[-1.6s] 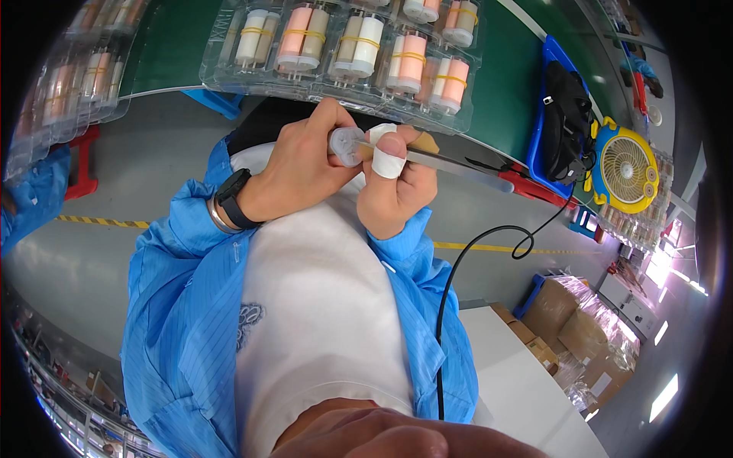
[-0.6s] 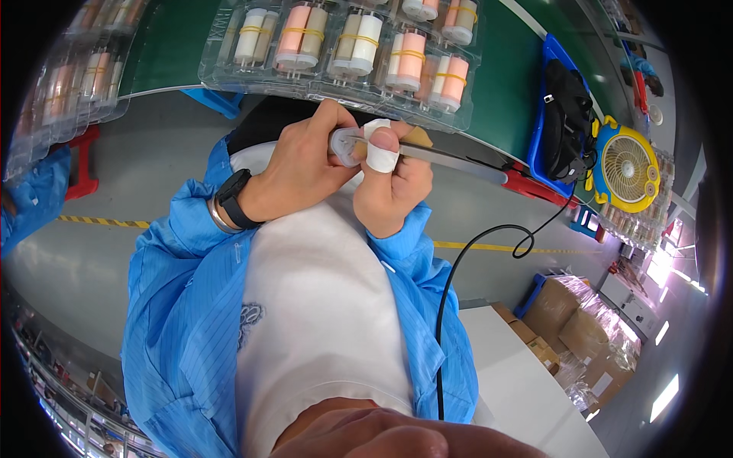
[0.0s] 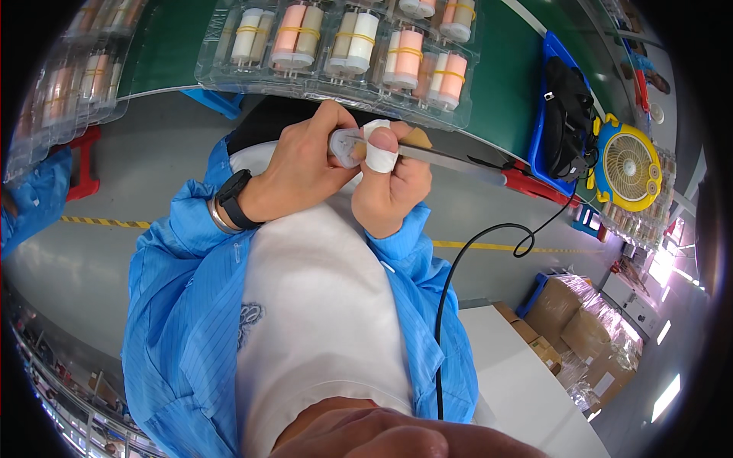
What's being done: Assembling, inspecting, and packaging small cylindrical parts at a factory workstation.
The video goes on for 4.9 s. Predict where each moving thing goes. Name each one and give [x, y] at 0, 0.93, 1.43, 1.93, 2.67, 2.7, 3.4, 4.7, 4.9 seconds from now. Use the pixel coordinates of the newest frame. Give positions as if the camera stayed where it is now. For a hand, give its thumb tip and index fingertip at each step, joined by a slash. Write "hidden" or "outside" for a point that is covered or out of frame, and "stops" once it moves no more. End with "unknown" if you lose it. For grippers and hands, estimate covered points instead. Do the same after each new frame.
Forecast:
metal tweezers: [428, 156] [432, 160] [433, 162] [431, 162] [432, 162] [432, 162] [452, 160] [538, 159] [534, 138]
banded cylinder bundle with gray cap: [346, 147] [346, 150] [347, 150] [348, 156] [349, 155] [349, 155] [350, 147] [381, 98] [382, 86]
left hand: [362, 160]/[349, 128] [367, 162]/[351, 129] [366, 163]/[353, 130] [364, 164]/[352, 133] [364, 165]/[353, 134] [364, 166]/[353, 135] [361, 156]/[352, 127] [414, 116]/[400, 75] [407, 106]/[401, 63]
right hand: [367, 136]/[370, 133] [376, 140]/[376, 134] [371, 142]/[374, 137] [370, 141]/[369, 140] [369, 141]/[369, 139] [370, 141]/[370, 139] [398, 136]/[402, 122] [502, 112]/[475, 91] [466, 84]/[452, 77]

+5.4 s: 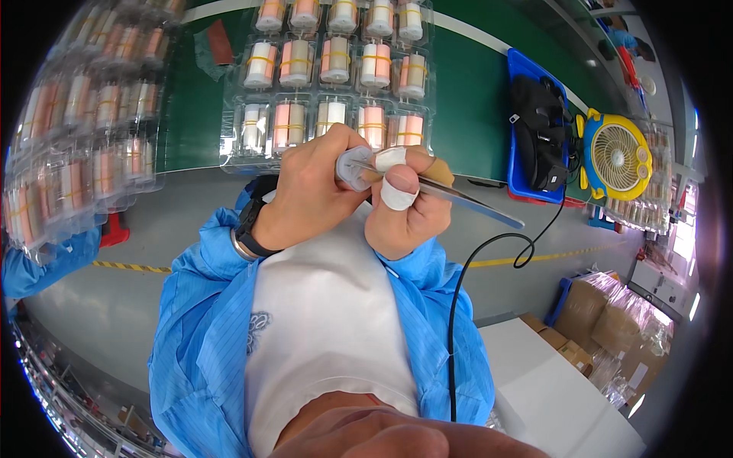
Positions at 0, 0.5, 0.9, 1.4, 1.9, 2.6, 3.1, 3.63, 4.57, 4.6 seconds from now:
metal tweezers: [438, 190] [437, 199] [427, 174] [437, 183] [431, 199] [431, 200] [381, 191] [429, 213] [412, 221] [412, 221]
banded cylinder bundle with gray cap: [355, 167] [356, 173] [356, 186] [352, 188] [351, 194] [355, 198] [357, 200] [354, 190] stops
left hand: [375, 175]/[362, 152] [374, 183]/[366, 160] [367, 177]/[364, 160] [373, 193]/[362, 174] [369, 198]/[356, 181] [366, 196]/[359, 182] [366, 197]/[362, 179] [370, 197]/[356, 181] stops
right hand: [382, 171]/[385, 160] [374, 176]/[379, 168] [363, 179]/[374, 173] [401, 174]/[390, 172] [371, 186]/[374, 180] [385, 186]/[380, 182] [362, 195]/[364, 189] [390, 204]/[399, 180] [361, 208]/[371, 195] [362, 207]/[371, 196]

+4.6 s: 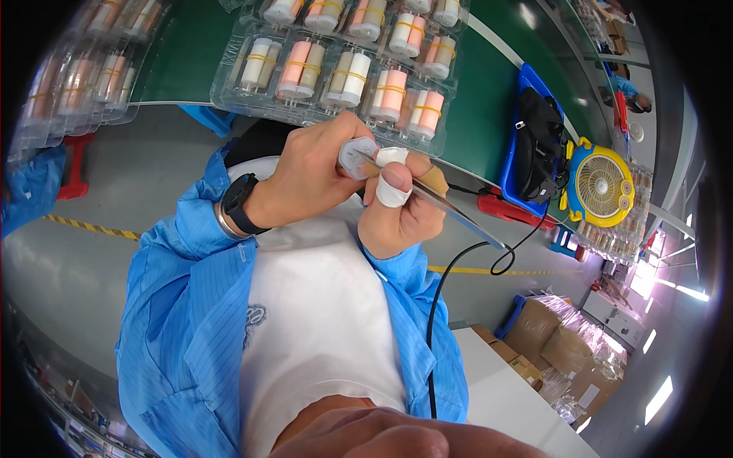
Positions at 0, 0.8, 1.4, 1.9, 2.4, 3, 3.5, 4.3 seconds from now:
metal tweezers: [431, 196] [416, 140] [459, 168] [458, 166] [486, 171] [541, 265] [570, 143] [569, 58]
banded cylinder bundle with gray cap: [357, 158] [349, 161] [347, 151] [345, 151] [272, 98] [260, 62] stops
left hand: [375, 169]/[366, 143] [368, 160]/[366, 139] [371, 163]/[361, 141] [373, 159]/[358, 143] [305, 119]/[295, 69] [202, 63]/[209, 52] [207, 70]/[211, 59] [218, 55]/[229, 65]
right hand: [377, 169]/[386, 160] [357, 147]/[372, 150] [433, 154]/[417, 136] [441, 150]/[427, 132] [472, 151]/[458, 137] [609, 169]/[629, 150] [562, 309]/[594, 294] [541, 45]/[540, 31]

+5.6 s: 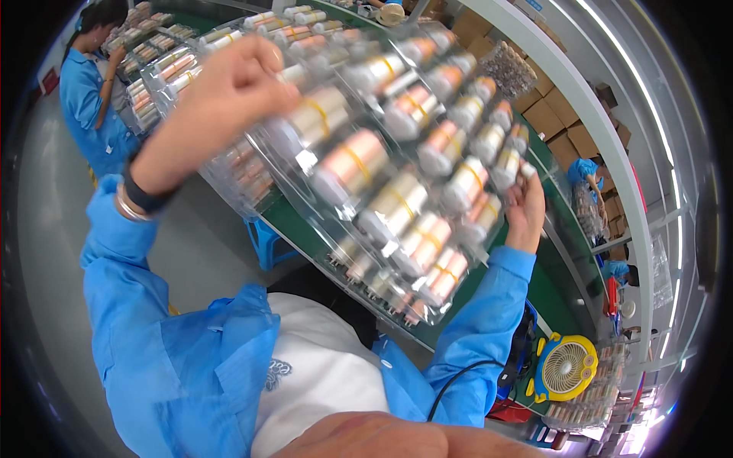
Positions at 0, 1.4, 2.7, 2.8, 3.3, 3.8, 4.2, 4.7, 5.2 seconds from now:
metal tweezers: hidden hidden [464, 288] [465, 290] [464, 288] [464, 290] [484, 290] [456, 309] [455, 319]
banded cylinder bundle with gray cap: [309, 120] [167, 43] hidden hidden hidden hidden hidden hidden hidden
clear plastic tray of cylinder bundles: [424, 160] [260, 55] [266, 39] stops
left hand: [291, 93]/[277, 78] [149, 41]/[155, 41] [420, 75]/[446, 66] [385, 54]/[401, 41] [373, 82]/[372, 76] [394, 127]/[410, 99] [349, 133]/[376, 122] [372, 230]/[369, 200] [350, 201]/[352, 182]
right hand: [525, 161]/[517, 161] [378, 45]/[360, 71] [461, 282]/[461, 284] [462, 283]/[463, 284] [462, 283]/[463, 282] [461, 285]/[464, 284] [477, 283]/[479, 281] [471, 306]/[453, 299] [463, 314]/[456, 309]

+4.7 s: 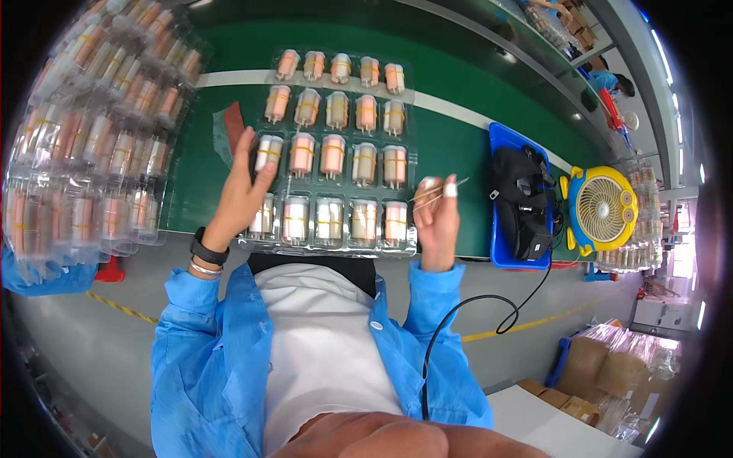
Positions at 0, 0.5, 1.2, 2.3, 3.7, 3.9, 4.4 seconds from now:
metal tweezers: [439, 192] [443, 206] [450, 201] [241, 194] [252, 213] stops
red and green sandpaper: [229, 129] [229, 129] hidden [185, 196] [202, 234] [201, 236] [205, 239]
left hand: [272, 164]/[252, 131] [239, 145]/[231, 123] [247, 89]/[229, 80] [194, 220]/[188, 217] [202, 238]/[199, 220] stops
right hand: [457, 180]/[429, 182] [450, 196]/[438, 193] [459, 196]/[440, 191] [224, 187]/[216, 181] [244, 203]/[234, 210] [244, 207]/[236, 217] [242, 204]/[234, 216]

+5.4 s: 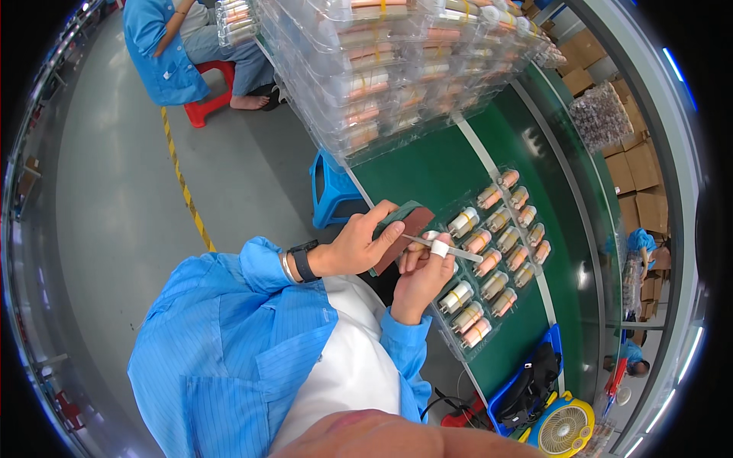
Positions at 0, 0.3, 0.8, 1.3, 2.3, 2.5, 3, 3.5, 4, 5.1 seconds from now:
metal tweezers: [443, 248] [443, 248] [440, 246] [443, 245] [440, 245] [447, 246] [437, 248] [453, 248] [449, 250] [496, 337]
red and green sandpaper: [401, 230] [401, 232] [399, 231] [393, 230] [396, 228] [396, 230] [393, 231] [400, 232] [394, 234] [462, 142]
left hand: [402, 227]/[402, 215] [402, 227]/[402, 216] [399, 226]/[399, 216] [396, 222]/[396, 212] [404, 222]/[403, 216] [404, 223]/[403, 217] [403, 226]/[400, 219] [405, 223]/[403, 218] [402, 227]/[403, 221] [507, 183]/[535, 170]
right hand: [447, 238]/[428, 236] [445, 237]/[428, 237] [444, 236]/[426, 238] [446, 236]/[427, 237] [442, 235]/[426, 237] [446, 235]/[429, 236] [436, 237]/[419, 241] [454, 237]/[435, 237] [448, 239]/[432, 239] [499, 330]/[495, 323]

